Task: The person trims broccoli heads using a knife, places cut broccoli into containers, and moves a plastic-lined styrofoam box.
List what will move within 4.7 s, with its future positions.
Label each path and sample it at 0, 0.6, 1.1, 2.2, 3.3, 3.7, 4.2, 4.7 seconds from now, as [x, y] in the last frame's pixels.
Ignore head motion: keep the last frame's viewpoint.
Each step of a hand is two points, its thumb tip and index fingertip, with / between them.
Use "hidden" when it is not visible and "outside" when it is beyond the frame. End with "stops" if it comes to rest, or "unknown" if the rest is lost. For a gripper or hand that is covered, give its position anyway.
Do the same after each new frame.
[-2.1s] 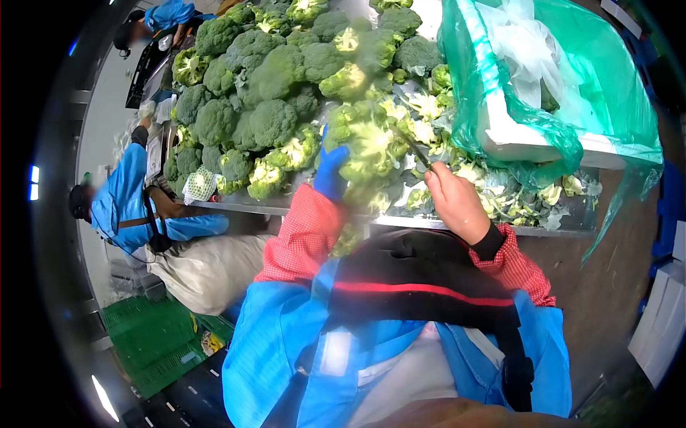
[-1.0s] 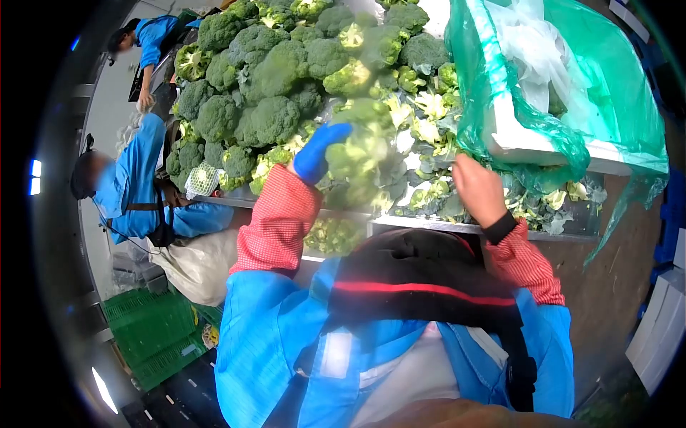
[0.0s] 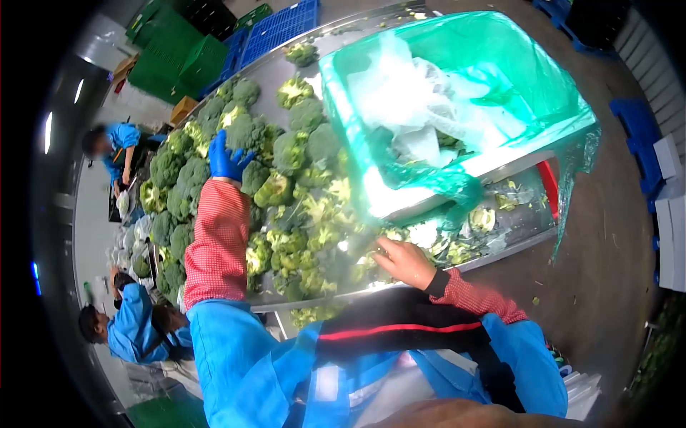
curved trimming knife: [370, 247] [434, 236] [450, 232] [414, 254] [344, 229] [353, 212] [326, 208] [354, 244]
white translucent packing sheet: [413, 96] [432, 103] [531, 90] [490, 106] stops
broccoli head: hidden hidden [448, 122] [377, 96] [317, 222] [323, 219] [293, 233] [221, 143]
left hand: [223, 130]/[220, 136] [411, 95]/[416, 82] [518, 88]/[508, 65] [366, 113]/[364, 82] [321, 224]/[310, 211] [337, 227]/[308, 204] [278, 247]/[280, 221] [206, 148]/[221, 145]
right hand: [376, 258]/[380, 246] [440, 246]/[444, 237] [456, 238]/[459, 232] [422, 260]/[421, 252] [352, 239]/[355, 235] [360, 224]/[362, 223] [333, 230]/[341, 221] [361, 263]/[367, 253]

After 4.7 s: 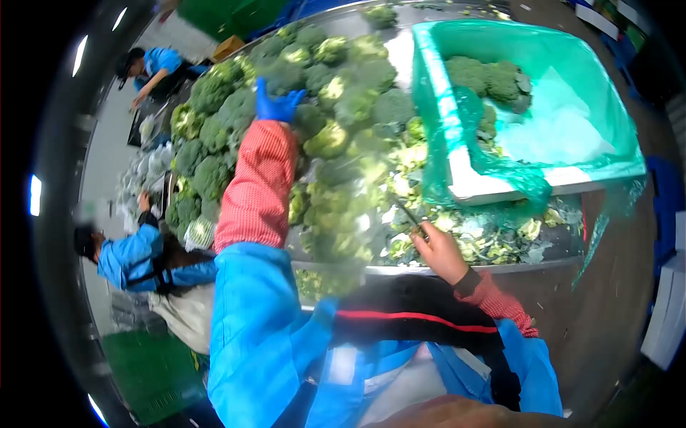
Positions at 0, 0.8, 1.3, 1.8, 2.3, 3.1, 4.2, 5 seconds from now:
curved trimming knife: [411, 218] [488, 230] [456, 244] [415, 202] [416, 187] [415, 208] [408, 180] [392, 209]
broccoli head: [507, 86] [511, 88] [470, 52] [372, 192] [385, 196] [376, 203] [369, 211] [363, 196]
left hand: [266, 79]/[281, 81] [513, 89]/[512, 71] [428, 35]/[438, 33] [362, 204]/[355, 170] [390, 209]/[363, 165] [363, 215]/[352, 183] [323, 218]/[343, 206] [361, 213]/[338, 186]
right hand: [414, 239]/[421, 231] [493, 239]/[496, 233] [467, 252]/[468, 245] [424, 229]/[426, 216] [418, 222]/[424, 215] [415, 229]/[419, 224] [403, 207]/[400, 197] [398, 228]/[408, 226]

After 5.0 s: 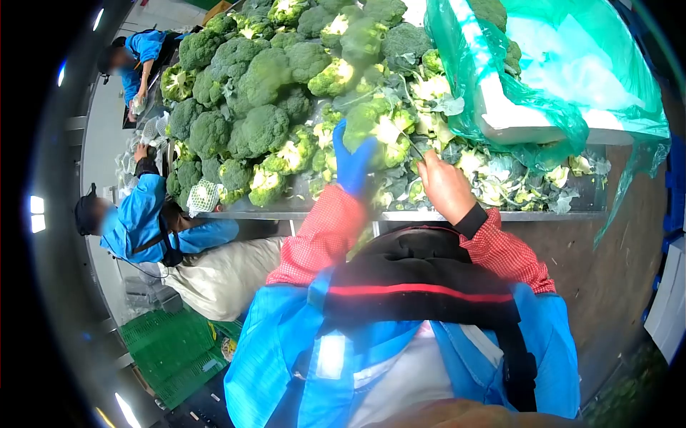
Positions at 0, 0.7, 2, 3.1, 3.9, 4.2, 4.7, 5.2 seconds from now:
curved trimming knife: [413, 146] [430, 136] [409, 156] [407, 161] [436, 106] [420, 138] [475, 175] [512, 166]
broccoli head: [378, 133] [378, 135] [376, 149] [372, 154] [359, 147] [312, 57] hidden hidden
left hand: [377, 150]/[349, 122] [377, 150]/[347, 124] [375, 151]/[363, 122] [372, 154]/[360, 125] [333, 144]/[338, 123] [273, 49]/[300, 47] [537, 50]/[556, 37] [537, 49]/[531, 27]
right hand: [421, 166]/[431, 164] [434, 163]/[432, 171] [421, 174]/[425, 175] [420, 177]/[426, 178] [421, 145]/[433, 129] [423, 169]/[432, 146] [477, 188]/[480, 173] [515, 186]/[516, 176]

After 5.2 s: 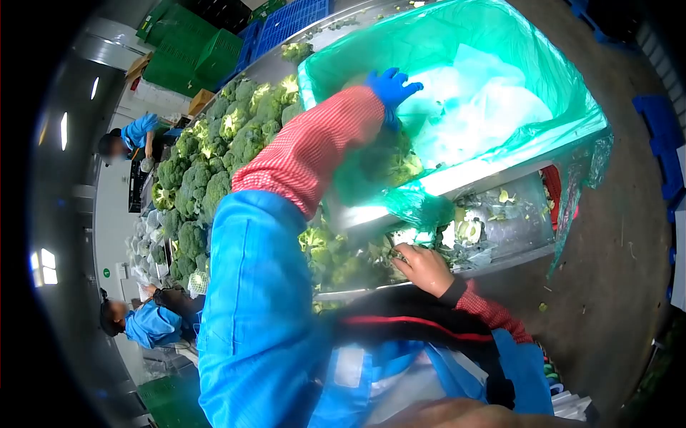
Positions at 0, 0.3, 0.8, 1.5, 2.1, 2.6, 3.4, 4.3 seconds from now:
curved trimming knife: [391, 246] [392, 249] [386, 259] [314, 244] [317, 245] [317, 231] [291, 208] [294, 219]
broccoli head: [399, 160] [397, 161] [403, 162] [267, 217] [278, 232] [286, 236] [285, 250] [271, 249]
left hand: [415, 112]/[410, 87] [410, 173]/[407, 166] [401, 174]/[408, 156] [247, 231]/[254, 203] [278, 237]/[269, 220] [297, 243]/[277, 223] [262, 252]/[282, 241] [269, 252]/[275, 237]
right hand: [396, 264]/[399, 253] [396, 264]/[399, 255] [391, 269]/[395, 259] [321, 269]/[322, 254] [321, 257]/[327, 249] [323, 243]/[328, 242] [291, 238]/[296, 227] [290, 248]/[303, 220]

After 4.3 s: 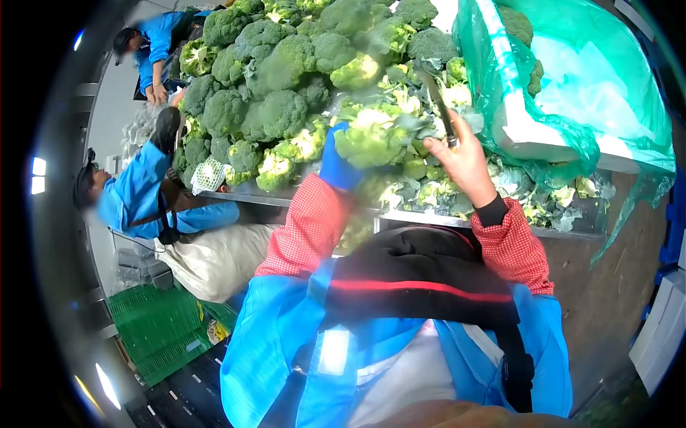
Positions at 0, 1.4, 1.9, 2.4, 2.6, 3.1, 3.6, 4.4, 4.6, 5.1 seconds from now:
curved trimming knife: [439, 107] [466, 109] [444, 146] [452, 122] [456, 107] [472, 94] [477, 116] [518, 189] [526, 195] [533, 183]
broccoli head: [374, 137] [394, 139] [364, 132] [408, 128] [422, 137] [416, 140] [390, 81] hidden hidden hidden
broccoli head: [534, 77] [534, 77] [534, 77] [534, 77] [534, 77] [534, 77] [534, 77] [522, 91] [523, 84] outside
left hand: [372, 140]/[379, 124] [396, 154]/[382, 117] [353, 149]/[346, 110] [397, 157]/[393, 97] [409, 173]/[411, 111] [408, 177]/[404, 119] [376, 85]/[361, 56] [545, 94]/[538, 73] [534, 84]/[536, 70] outside
right hand: [426, 140]/[442, 114] [446, 135]/[444, 145] [457, 171]/[462, 158] [436, 147]/[442, 133] [449, 140]/[459, 122] [450, 129]/[448, 120] [458, 147]/[460, 141] [517, 196]/[519, 189] [527, 202]/[525, 194] [522, 195]/[531, 173]

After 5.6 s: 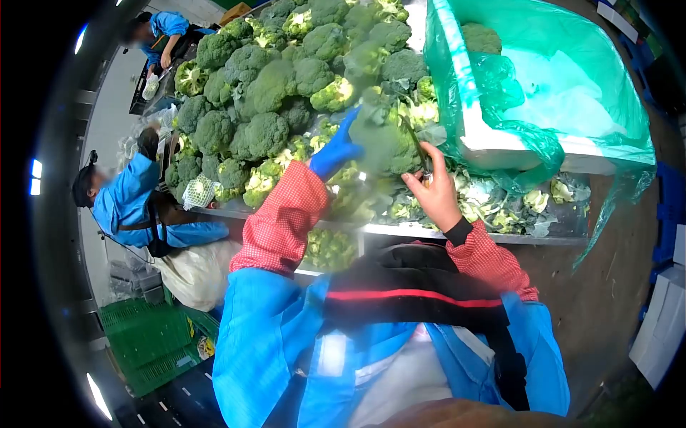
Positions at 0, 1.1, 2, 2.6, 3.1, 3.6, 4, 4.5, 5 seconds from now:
curved trimming knife: [417, 144] [422, 156] [401, 164] [376, 135] [376, 161] [383, 167] [389, 167] [392, 159] [395, 163]
broccoli head: [386, 137] [397, 148] [362, 151] [367, 147] [350, 151] [356, 159] [359, 156] [366, 152] [371, 154]
left hand: [365, 147]/[366, 108] [411, 167]/[385, 122] [327, 141]/[341, 119] [381, 175]/[343, 127] [329, 145]/[319, 126] [343, 147]/[338, 129] [354, 146]/[348, 127] [365, 147]/[356, 126] [372, 149]/[363, 125]
right hand: [407, 175]/[421, 145] [433, 178]/[435, 173] [375, 174]/[391, 144] [378, 155]/[378, 165] [398, 177]/[405, 176] [403, 179]/[412, 180] [407, 177]/[415, 177] [410, 174]/[416, 174] [411, 182]/[418, 185]

